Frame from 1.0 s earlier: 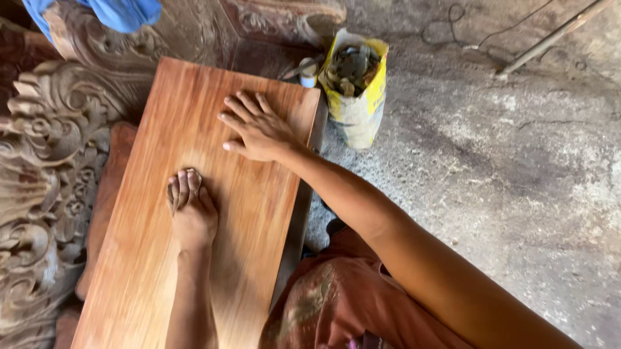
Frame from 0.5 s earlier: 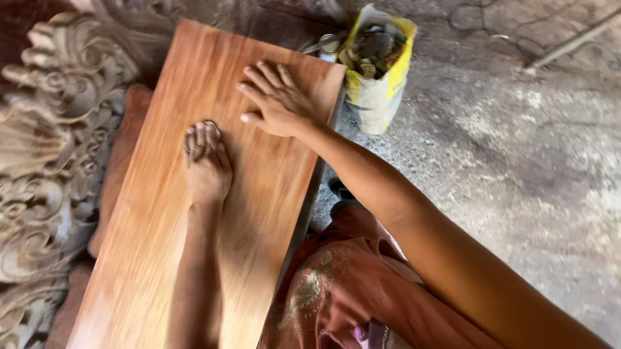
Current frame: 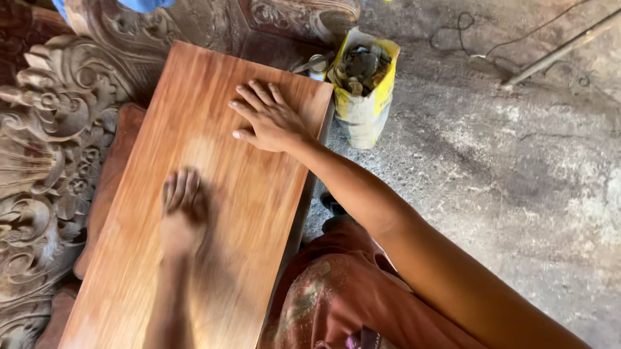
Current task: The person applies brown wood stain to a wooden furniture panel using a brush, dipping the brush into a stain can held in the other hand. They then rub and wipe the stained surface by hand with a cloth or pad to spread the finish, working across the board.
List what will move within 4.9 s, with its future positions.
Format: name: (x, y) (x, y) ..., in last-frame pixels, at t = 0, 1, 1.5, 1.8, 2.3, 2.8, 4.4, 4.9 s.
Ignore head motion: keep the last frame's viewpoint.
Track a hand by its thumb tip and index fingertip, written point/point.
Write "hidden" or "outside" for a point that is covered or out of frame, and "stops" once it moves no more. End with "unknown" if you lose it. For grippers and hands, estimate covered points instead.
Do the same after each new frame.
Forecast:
small folded sanding pad: (181, 187) (160, 229) (188, 153) (189, 164) (205, 124) (186, 134) (223, 262) (154, 115)
left hand: (195, 196)/(190, 178) (190, 211)/(179, 193) (201, 190)/(197, 190) (209, 187)/(191, 171) (222, 144)/(215, 126) (205, 156)/(184, 134) (217, 271)/(214, 265) (88, 344)/outside

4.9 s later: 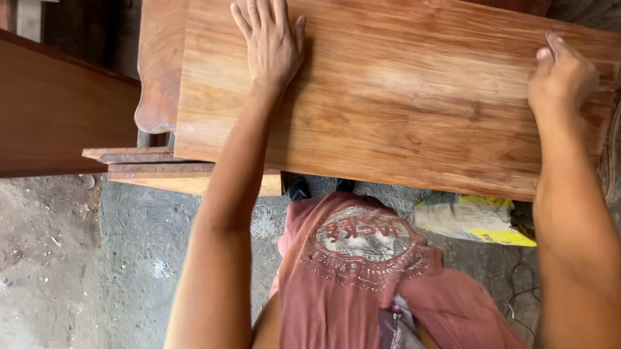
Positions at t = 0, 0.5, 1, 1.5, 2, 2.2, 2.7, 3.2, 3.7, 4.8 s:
small folded sanding pad: (552, 46) (510, 14) (512, 55) (497, 89) (409, 8) (451, 12) (505, 22) (547, 31) (342, 43) hidden
left hand: (299, 14)/outside (309, 20)/outside (302, 37)/(274, 5) (316, 31)/outside (334, 17)/(319, 3) (333, 19)/(318, 6) (335, 21)/(320, 4) (339, 15)/outside (308, 84)/(277, 60) outside
right hand: (548, 45)/(550, 31) outside/(477, 0) (483, 53)/(485, 33) (484, 93)/(488, 72) (406, 5)/outside (438, 16)/(429, 2) (470, 9)/(451, 14) (514, 10)/(506, 8) (323, 67)/(314, 56) (259, 230)/(261, 221)

